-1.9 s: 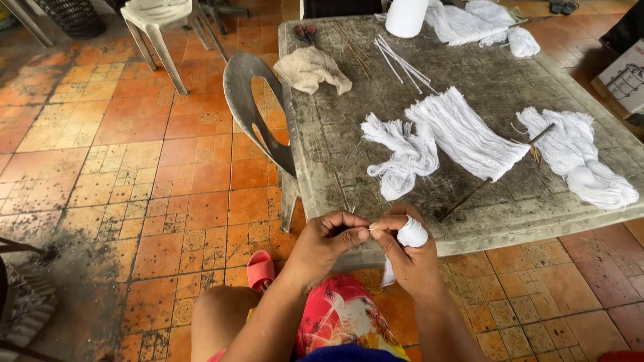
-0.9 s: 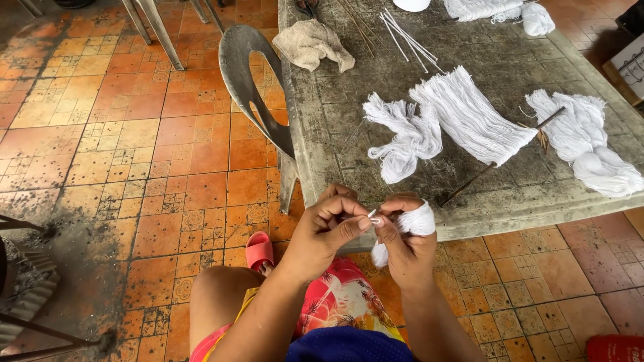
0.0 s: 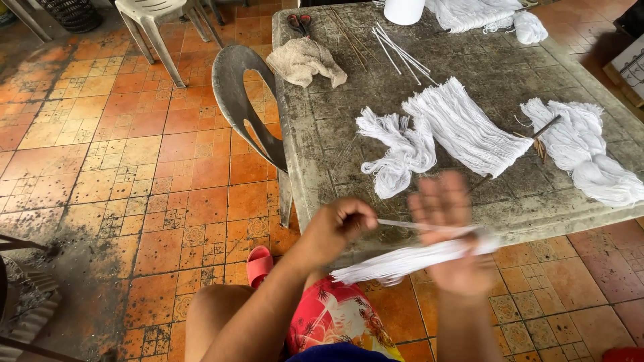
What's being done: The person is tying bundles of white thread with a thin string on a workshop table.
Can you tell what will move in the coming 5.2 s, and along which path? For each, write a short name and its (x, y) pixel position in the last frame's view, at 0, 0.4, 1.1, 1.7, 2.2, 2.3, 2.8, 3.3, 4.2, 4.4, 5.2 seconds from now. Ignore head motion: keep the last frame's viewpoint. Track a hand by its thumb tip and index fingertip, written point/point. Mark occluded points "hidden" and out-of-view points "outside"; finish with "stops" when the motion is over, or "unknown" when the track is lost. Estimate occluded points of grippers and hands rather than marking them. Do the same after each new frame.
bundle of knotted white thread: (423, 256) (434, 178) (412, 191) (392, 211) (424, 246) (423, 246) (426, 245) (430, 248) (411, 238) (377, 253) (408, 239)
thin white string: hidden (373, 165) (201, 177) (362, 199) (406, 192) (404, 192) (395, 204) (395, 207) (368, 227) (384, 249) (363, 236)
left hand: (367, 227)/(373, 224) (374, 167)/(367, 183) (261, 156)/(258, 161) (354, 197)/(343, 205) (312, 187)/(309, 187) (315, 192)/(315, 191) (317, 196)/(318, 195) (327, 203)/(321, 198) (366, 230)/(367, 228) (371, 248)/(374, 242) (356, 241)/(355, 237)
right hand: (466, 250)/(462, 247) (405, 166)/(412, 152) (381, 175)/(380, 165) (387, 190)/(384, 193) (464, 206)/(458, 209) (464, 206)/(457, 209) (465, 209)/(459, 211) (482, 211)/(476, 207) (379, 228)/(374, 221) (376, 232)/(356, 234) (374, 231)/(374, 226)

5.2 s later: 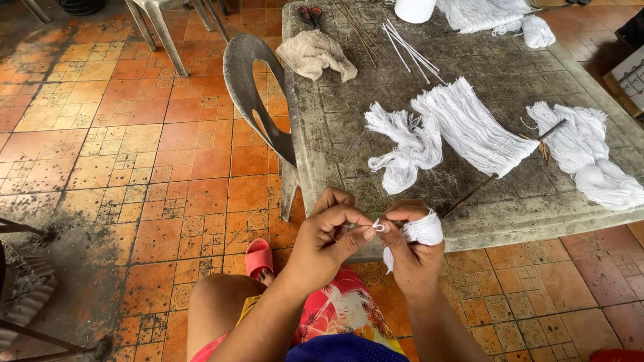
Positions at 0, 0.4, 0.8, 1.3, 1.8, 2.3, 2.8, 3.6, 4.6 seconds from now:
bundle of knotted white thread: (423, 230) (414, 229) (386, 253) (465, 189) (417, 189) (417, 210) (401, 210) (409, 220) (451, 234)
thin white string: hidden hidden hidden hidden (356, 137) (326, 168) (360, 197) (377, 210) (403, 200)
left hand: (373, 230)/(372, 226) (375, 229)/(374, 227) (385, 228)/(387, 229) (369, 174)/(370, 170) (328, 139)/(332, 145) (347, 175)/(350, 178) (345, 183)/(346, 193) (376, 213)/(369, 215) (342, 193)/(336, 194)
right hand: (389, 221)/(388, 217) (407, 221)/(398, 221) (367, 283)/(369, 270) (440, 179)/(450, 159) (394, 190)/(398, 167) (389, 203)/(386, 198) (373, 206)/(371, 206) (393, 210)/(388, 220) (488, 202)/(476, 210)

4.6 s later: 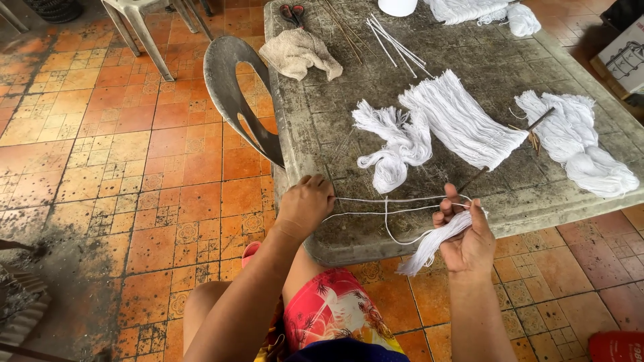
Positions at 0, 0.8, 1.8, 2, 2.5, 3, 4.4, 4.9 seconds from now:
bundle of knotted white thread: (443, 233) (440, 253) (398, 239) (386, 243) (392, 236) (394, 242) (417, 183) (411, 185)
thin white string: (392, 201) (392, 215) (358, 233) (369, 240) (355, 230) (355, 231) hidden hidden
thin white string: hidden hidden hidden hidden hidden hidden (378, 160) (348, 164)
left hand: (330, 196)/(325, 198) (318, 212)/(315, 208) (356, 239)/(359, 233) (362, 245)/(360, 240) (348, 231)/(348, 225) (352, 237)/(350, 240) (386, 164)/(377, 172) (304, 150)/(315, 156)
right hand: (478, 200)/(466, 208) (485, 204)/(476, 211) (368, 237)/(367, 233) (375, 233)/(366, 233) (363, 236)/(358, 232) (364, 239)/(362, 233) (394, 180)/(404, 153) (384, 188)/(395, 157)

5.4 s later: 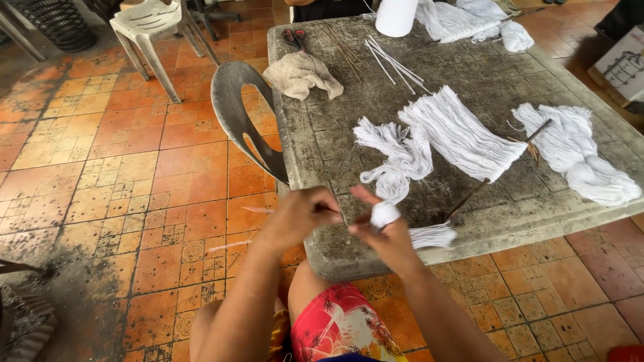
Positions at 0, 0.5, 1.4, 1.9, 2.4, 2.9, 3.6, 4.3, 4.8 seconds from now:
bundle of knotted white thread: (386, 216) (429, 246) (439, 259) (445, 256) (411, 242) (412, 235) (406, 243) (398, 248) (420, 264)
thin white string: (257, 223) (369, 199) (377, 214) (388, 208) (356, 249) (371, 238) (366, 242) (377, 241) (407, 237)
left hand: (336, 215)/(337, 210) (306, 197)/(307, 194) (315, 196)/(312, 197) (314, 200)/(307, 198) (352, 220)/(365, 212) (369, 243)/(369, 243) (362, 245)/(363, 241) (370, 245)/(372, 241) (382, 234)/(383, 234)
right hand: (349, 227)/(355, 194) (438, 207)/(431, 206) (451, 216)/(445, 212) (472, 216)/(466, 213) (379, 242)/(381, 234) (384, 237)/(382, 232) (376, 242)/(372, 237) (403, 233)/(394, 237) (435, 267)/(429, 247)

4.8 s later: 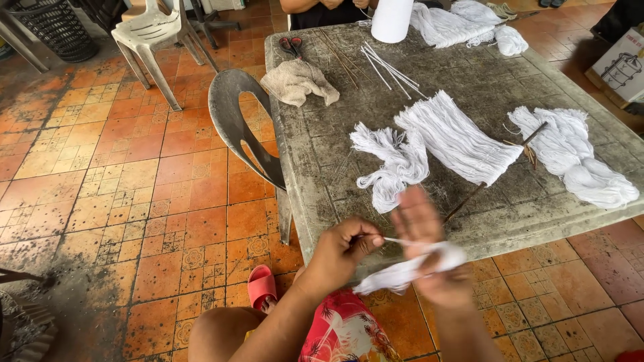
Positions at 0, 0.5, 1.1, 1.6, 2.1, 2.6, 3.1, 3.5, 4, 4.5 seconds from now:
bundle of knotted white thread: (413, 268) (436, 205) (410, 211) (422, 219) (394, 238) (428, 239) (428, 242) (425, 243) (476, 234) (406, 251)
thin white string: hidden (365, 183) (364, 195) (206, 205) (350, 209) (375, 217) (371, 225) (371, 222) (378, 217) (364, 244)
left hand: (377, 239)/(378, 239) (365, 190)/(362, 193) (355, 193)/(357, 197) (213, 193)/(224, 195) (315, 195)/(314, 196) (315, 230)/(320, 229) (317, 236)/(315, 239) (317, 225)/(313, 226) (286, 215)/(282, 209) (368, 251)/(373, 240)
right hand: (428, 272)/(422, 252) (407, 200)/(417, 181) (383, 212)/(391, 187) (391, 212)/(389, 202) (388, 211)/(384, 212) (453, 207)/(444, 207) (451, 211)/(444, 208) (437, 214)/(433, 212) (449, 220)/(449, 220) (373, 247)/(372, 239)

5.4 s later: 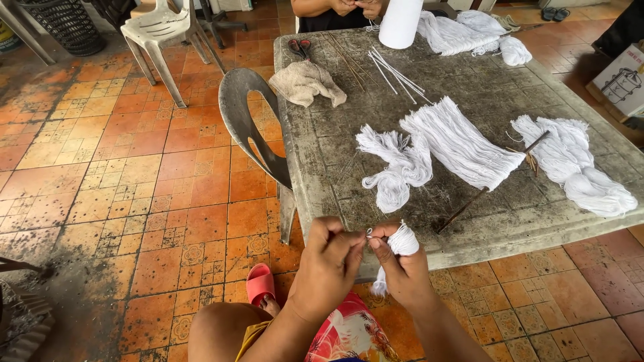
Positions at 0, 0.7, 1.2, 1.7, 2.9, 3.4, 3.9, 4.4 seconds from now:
bundle of knotted white thread: (401, 241) (395, 248) (406, 252) (419, 209) (418, 198) (415, 198) (414, 212) (416, 235)
thin white string: (369, 232) (375, 237) (394, 234) hidden hidden hidden hidden hidden
thin white string: hidden hidden hidden hidden (374, 189) (356, 188) (243, 197) (363, 210)
left hand: (363, 243)/(359, 235) (364, 241)/(365, 240) (364, 250)/(364, 252) (398, 271)/(379, 251) (381, 193)/(371, 194) (336, 188)/(341, 193) (289, 196)/(292, 202) (307, 195)/(308, 193)
right hand: (376, 241)/(371, 241) (398, 233)/(388, 233) (436, 225)/(422, 180) (431, 184)/(450, 144) (402, 195)/(410, 169) (396, 197)/(405, 169) (389, 204)/(387, 194) (426, 207)/(419, 208)

